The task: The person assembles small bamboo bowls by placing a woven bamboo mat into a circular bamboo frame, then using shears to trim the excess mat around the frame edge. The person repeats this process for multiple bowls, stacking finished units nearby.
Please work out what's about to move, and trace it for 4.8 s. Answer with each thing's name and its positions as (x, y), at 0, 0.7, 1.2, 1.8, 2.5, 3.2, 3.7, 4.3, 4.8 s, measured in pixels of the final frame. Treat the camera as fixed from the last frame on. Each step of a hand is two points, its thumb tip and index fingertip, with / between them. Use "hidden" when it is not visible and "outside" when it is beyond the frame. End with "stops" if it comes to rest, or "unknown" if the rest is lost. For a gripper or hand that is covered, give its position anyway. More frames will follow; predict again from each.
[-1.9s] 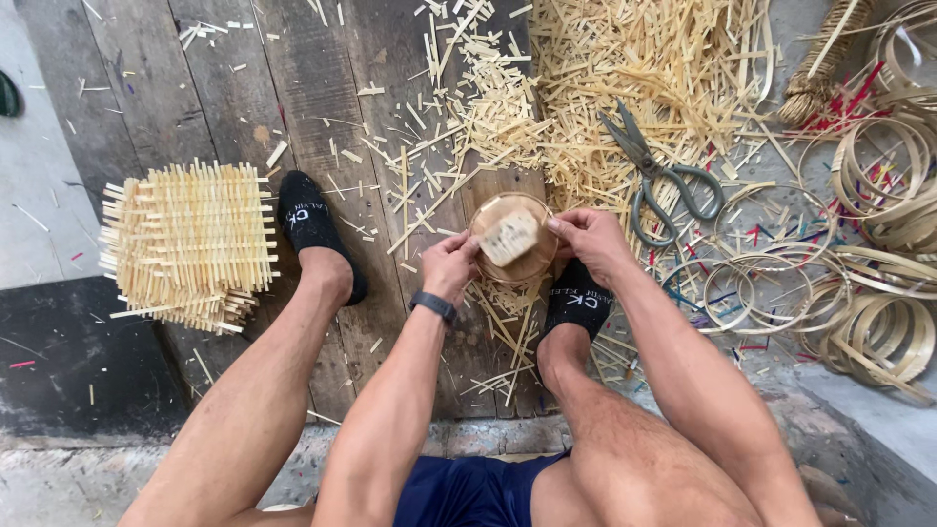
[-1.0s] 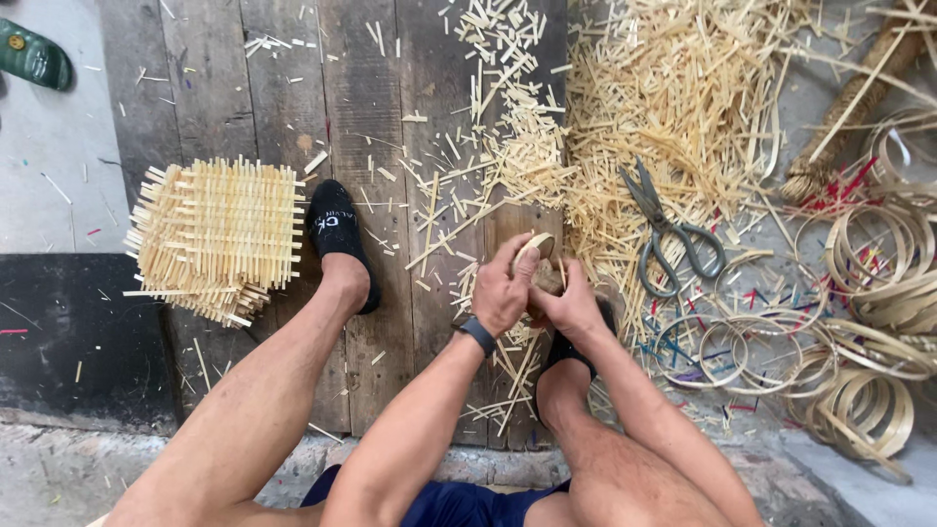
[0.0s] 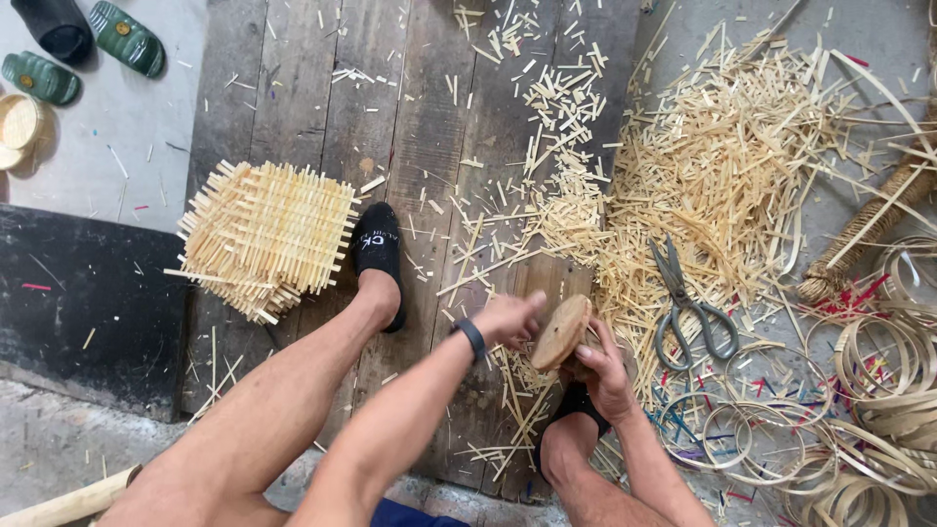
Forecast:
round wooden mold with block handle: (564, 335) (539, 314) (539, 323) hidden hidden hidden hidden hidden hidden
woven bamboo mat: (290, 227) (291, 225) (506, 245) (535, 296) (403, 149) stops
thin bamboo ring: hidden hidden hidden hidden hidden hidden (817, 358) (628, 413) (563, 399)
left hand: (538, 291)/(539, 311) (350, 249)/(306, 203) (481, 299)/(512, 279) (469, 281)/(473, 280) (495, 305)/(484, 291) (449, 277)/(419, 249) (524, 280)/(528, 263) (578, 318)/(582, 339) (534, 249)/(521, 323)
right hand: (587, 348)/(576, 318) (569, 332)/(561, 337) (621, 318)/(594, 315) (591, 318)/(595, 311) (572, 325)/(579, 322) (708, 361)/(714, 356) (752, 377)/(754, 371) (622, 360)/(644, 346) (546, 335)/(555, 330)

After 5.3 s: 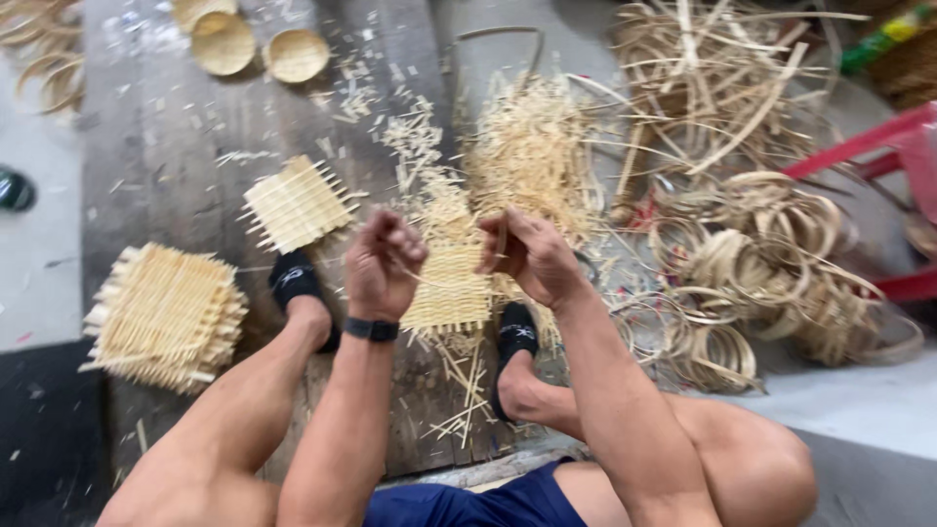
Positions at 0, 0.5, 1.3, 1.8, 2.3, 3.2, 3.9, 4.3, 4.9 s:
thin bamboo ring: (451, 253) (461, 289) (449, 304) (442, 299) (452, 299) (462, 305) (455, 313) stops
left hand: (371, 210)/(392, 221) (426, 234)/(417, 258) (411, 301)/(409, 297) (406, 298)/(403, 293) (418, 296)/(415, 291) (462, 267)/(459, 262) (454, 274)/(449, 273) stops
right hand: (513, 205)/(486, 222) (494, 230)/(501, 258) (482, 294)/(486, 289) (475, 290)/(480, 286) (485, 289)/(491, 284) (458, 332)/(457, 352) (451, 344)/(448, 355) (472, 307)/(474, 315) (501, 263)/(502, 278)

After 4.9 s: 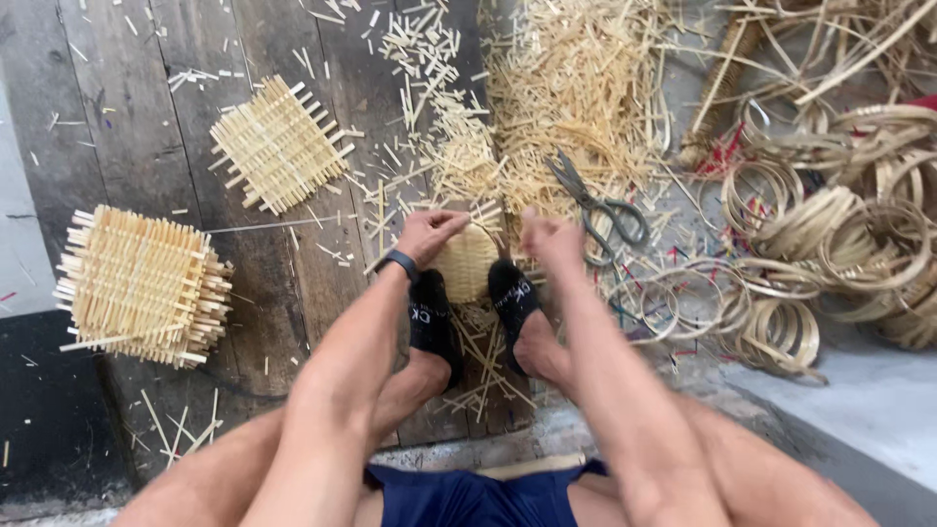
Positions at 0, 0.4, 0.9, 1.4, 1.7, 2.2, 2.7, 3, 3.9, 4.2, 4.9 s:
round wooden mold with block handle: hidden (448, 215) (460, 255) (463, 256) (468, 255) (466, 251) (466, 255) (465, 256) (469, 248) (480, 246) (477, 249)
woven bamboo mat: (467, 258) (459, 237) (490, 252) (495, 259) (498, 258) (496, 261) (496, 261) (497, 258) (498, 244) (509, 240) (501, 257)
large metal shears: (589, 202) (589, 202) (583, 211) (585, 249) (581, 206) (558, 221) (550, 268) (567, 226) (590, 262) (593, 249) (544, 238)
pile of bamboo trimmings: (574, 95) (574, 95) (574, 95) (579, 120) (609, 111) (599, 94) stops
left hand: (469, 224)/(462, 216) (458, 254)/(474, 250) (477, 283)/(462, 230) (479, 285)/(465, 232) (477, 286)/(465, 231) (475, 284)/(466, 225) (477, 285)/(470, 227) (487, 281)/(447, 231) (481, 269)/(449, 221) (483, 270)/(473, 217) (465, 270)/(480, 224)
right hand: (528, 210)/(527, 227) (695, 177)/(703, 175) (593, 257)/(612, 232) (601, 264)/(604, 256) (583, 234)/(600, 232) (530, 265)/(556, 254) (551, 289)/(556, 280) (545, 259)/(556, 263) (579, 287)/(606, 288) (576, 276)/(605, 275) (576, 252)/(584, 245)

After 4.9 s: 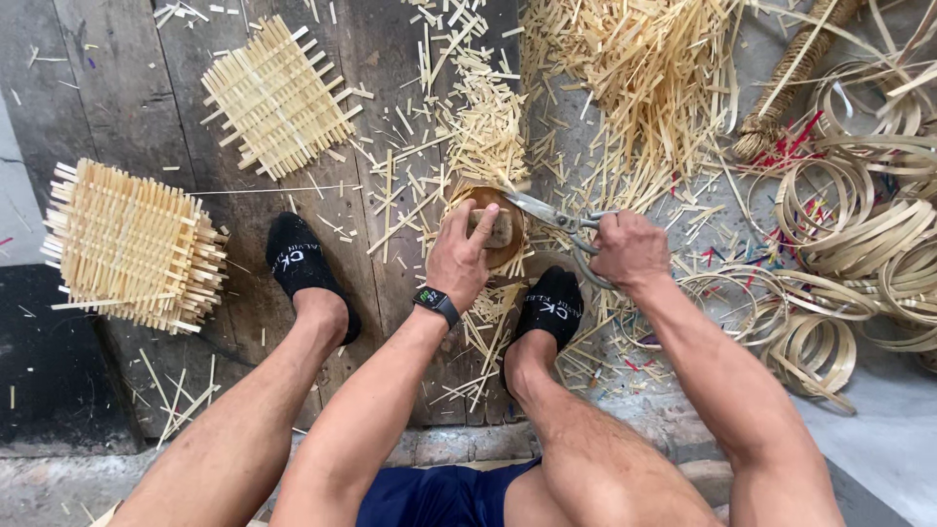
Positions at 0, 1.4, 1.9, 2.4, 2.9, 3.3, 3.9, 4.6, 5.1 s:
round wooden mold with block handle: (490, 228) (483, 226) (483, 228) (482, 225) (489, 228) (492, 235) (489, 242) (489, 243) (488, 250)
thin bamboo ring: hidden hidden hidden hidden (490, 220) (492, 232) (486, 242) stops
large metal shears: (565, 222) (563, 214) (557, 212) (547, 210) (554, 205) (551, 209) (544, 215) (627, 186) (627, 186)
left hand: (476, 248)/(496, 202) (485, 262)/(482, 205) (473, 263)/(500, 223) (500, 257)/(505, 234) (508, 252)/(468, 203) (495, 258)/(480, 201) (468, 263)/(501, 213) (471, 200)/(456, 191) (480, 207)/(478, 200)
right hand: (598, 238)/(608, 231) (583, 225)/(605, 215) (577, 228)/(602, 216) (576, 231)/(601, 217) (579, 226)/(603, 211) (583, 230)/(609, 209) (577, 234)/(593, 214) (557, 237)/(565, 225) (521, 232)/(523, 232)

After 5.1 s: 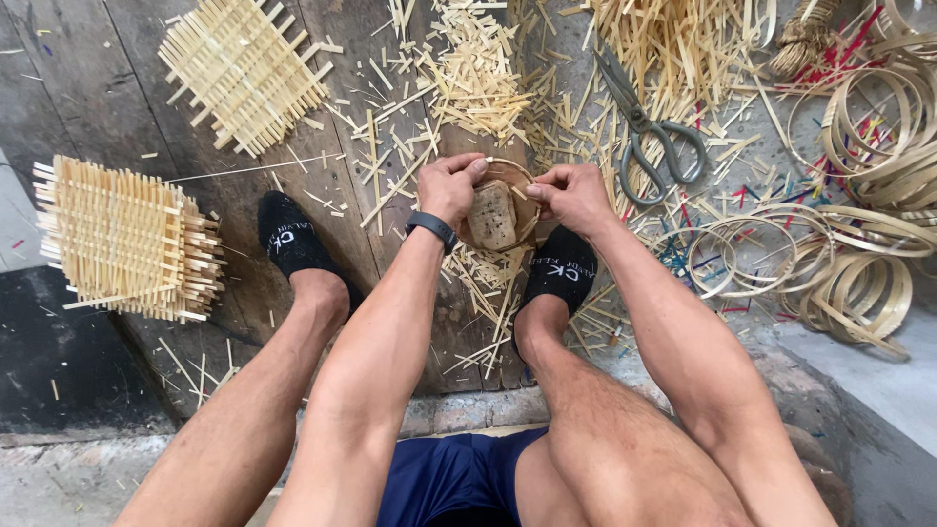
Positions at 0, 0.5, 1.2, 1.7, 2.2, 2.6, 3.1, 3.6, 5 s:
round wooden mold with block handle: (493, 211) (489, 207) (489, 211) (526, 210) (539, 226) (540, 227) (490, 204) (480, 206) hidden
woven bamboo mat: (524, 214) (495, 244) (497, 248) (493, 192) (461, 214) outside hidden hidden hidden
woven bamboo mat: (243, 69) (243, 69) (243, 69) (243, 69) (243, 69) (243, 69) (243, 69) (252, 72) (466, 207)
thin bamboo ring: (496, 203) (491, 207) (490, 210) (493, 189) (461, 214) outside hidden hidden hidden
left hand: (481, 165)/(479, 157) (450, 214)/(460, 210) (469, 236)/(456, 215) (495, 207)/(489, 179) (442, 166)/(448, 173) (334, 72)/(338, 74) (464, 187)/(455, 177) (285, 135)/(256, 142) (434, 214)/(421, 202)
right hand: (528, 188)/(530, 187) (527, 208)/(526, 211) (527, 221)/(530, 224) (513, 213)/(522, 194) (566, 215)/(539, 217) (563, 223)/(542, 228) (528, 219)/(510, 206) (526, 231)/(520, 230) (517, 199)/(520, 189)

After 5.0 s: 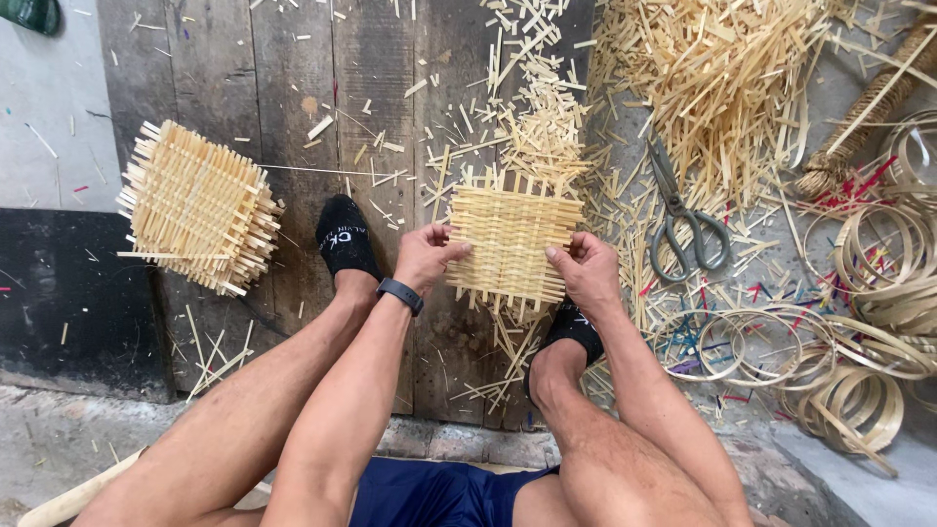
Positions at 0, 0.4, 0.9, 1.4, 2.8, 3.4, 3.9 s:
left hand: (468, 247)/(458, 234) (465, 248)/(458, 237) (459, 246)/(450, 235) (442, 226)/(451, 233) (445, 231)/(451, 238) (455, 244)/(456, 243) (490, 293)/(483, 276)

